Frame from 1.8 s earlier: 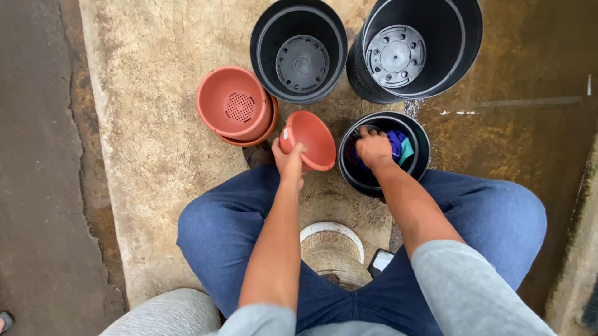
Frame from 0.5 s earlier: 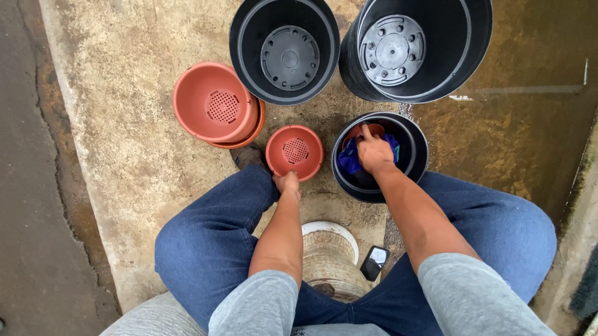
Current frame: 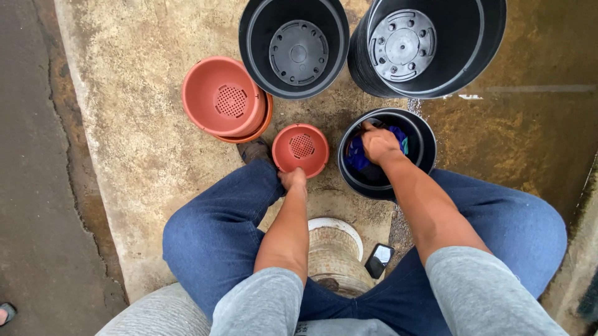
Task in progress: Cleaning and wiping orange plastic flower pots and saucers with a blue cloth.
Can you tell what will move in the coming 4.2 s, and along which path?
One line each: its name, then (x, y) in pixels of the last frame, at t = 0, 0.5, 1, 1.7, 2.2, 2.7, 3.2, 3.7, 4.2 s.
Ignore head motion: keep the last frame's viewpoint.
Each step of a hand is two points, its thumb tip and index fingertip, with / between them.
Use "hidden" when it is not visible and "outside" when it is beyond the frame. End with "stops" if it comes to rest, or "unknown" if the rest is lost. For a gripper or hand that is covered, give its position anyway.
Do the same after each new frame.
small orange plastic flower pot: (301, 150) (316, 317) stops
orange petal-edged saucer: (367, 141) (367, 159) (357, 166) (347, 196) (304, 138) (320, 175) (328, 175) (313, 168) (304, 176)
blue and teal cloth: (374, 149) (388, 186) (467, 141) (383, 149) (393, 135) (359, 132) (379, 145) (376, 142) (363, 140)
left hand: (299, 170)/(286, 171) (365, 133)/(355, 103) (324, 160)/(352, 130) (364, 252)/(339, 147) (257, 140)/(286, 107) (320, 199)/(312, 123) (334, 199)/(319, 126) (303, 172)/(303, 117) (295, 189)/(297, 127)
right hand: (368, 142)/(365, 128) (406, 158)/(387, 150) (519, 156)/(526, 147) (362, 151)/(366, 129) (387, 163)/(377, 150) (340, 173)/(344, 154) (336, 171)/(331, 150) (333, 169)/(314, 154) (330, 172)/(316, 158)

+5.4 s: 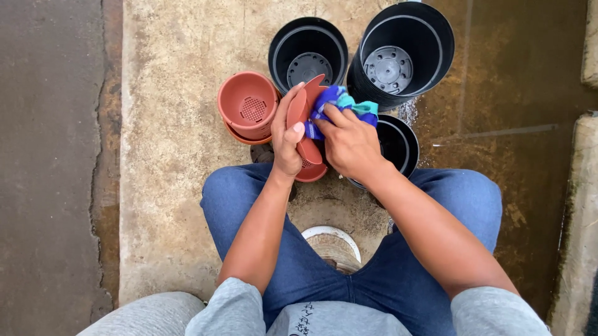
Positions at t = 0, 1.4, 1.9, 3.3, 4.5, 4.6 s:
orange petal-edged saucer: (305, 119) (295, 106) (290, 97) (315, 114) (332, 121) (339, 121)
blue and teal cloth: (338, 109) (336, 124) (340, 118) (336, 85) (369, 77) (367, 88)
left hand: (296, 124)/(297, 82) (286, 133)/(280, 79) (292, 114)/(274, 74) (337, 135)/(344, 129) (320, 132)/(336, 154) (317, 141)/(337, 139)
right hand: (329, 132)/(316, 123) (321, 162)/(302, 150) (315, 165)/(310, 139) (331, 140)/(326, 127) (349, 107)/(338, 88) (366, 89)/(352, 76)

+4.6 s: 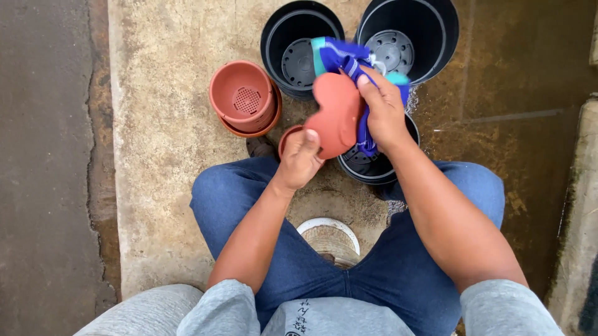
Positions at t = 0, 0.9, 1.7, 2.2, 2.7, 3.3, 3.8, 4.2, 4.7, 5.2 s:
orange petal-edged saucer: (335, 115) (328, 129) hidden hidden hidden hidden (340, 133) (336, 111) (322, 112) (330, 114)
blue and teal cloth: (364, 79) (333, 83) (319, 90) (315, 96) (320, 99) (332, 94) (361, 132) (402, 155) (387, 147) (401, 143)
left hand: (312, 136)/(333, 134) (316, 122)/(309, 146) (316, 104)/(326, 128) (322, 114)/(332, 130) (305, 105)/(326, 124) (317, 108)/(327, 95) (322, 136)/(332, 145) (300, 108)/(317, 118) (316, 108)/(317, 108) (322, 112)/(329, 102)
right hand: (363, 80)/(349, 67) (353, 104)/(341, 72) (322, 138)/(323, 106) (324, 127)/(318, 93) (305, 152)/(301, 127) (310, 146)/(309, 119) (354, 86)/(356, 106) (362, 140)/(367, 132) (361, 142)/(359, 129) (317, 144)/(327, 78)

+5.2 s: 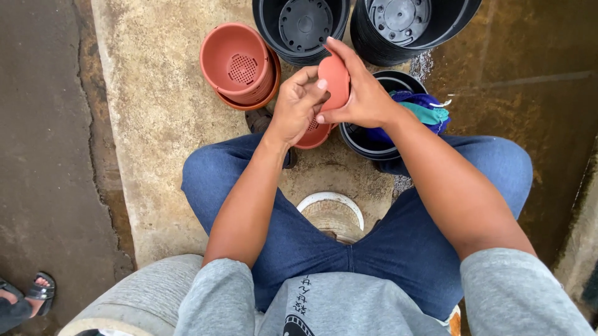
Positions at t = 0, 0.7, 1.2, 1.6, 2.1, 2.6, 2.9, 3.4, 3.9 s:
small orange plastic flower pot: (312, 132) (301, 126) (295, 108) (308, 70) (304, 54) (319, 45) (318, 42) (326, 46) (237, 52)
orange petal-edged saucer: (334, 84) (337, 75) (353, 75) (344, 66) (346, 53) (356, 44) (356, 40) (371, 50) hidden
left hand: (325, 82)/(332, 70) (314, 158)/(316, 150) (283, 90)/(273, 87) (290, 62)/(268, 24) (281, 43)/(271, 15) (312, 59)/(288, 22) (311, 60)/(286, 23) (357, 98)/(348, 51) (270, 85)/(269, 79)
right hand: (319, 119)/(330, 41) (326, 123)/(327, 43) (341, 119)/(343, 29) (323, 118)/(343, 26) (326, 98)/(342, 22) (360, 35)/outside (361, 34)/outside (375, 11)/(348, 41) (326, 79)/(321, 66)

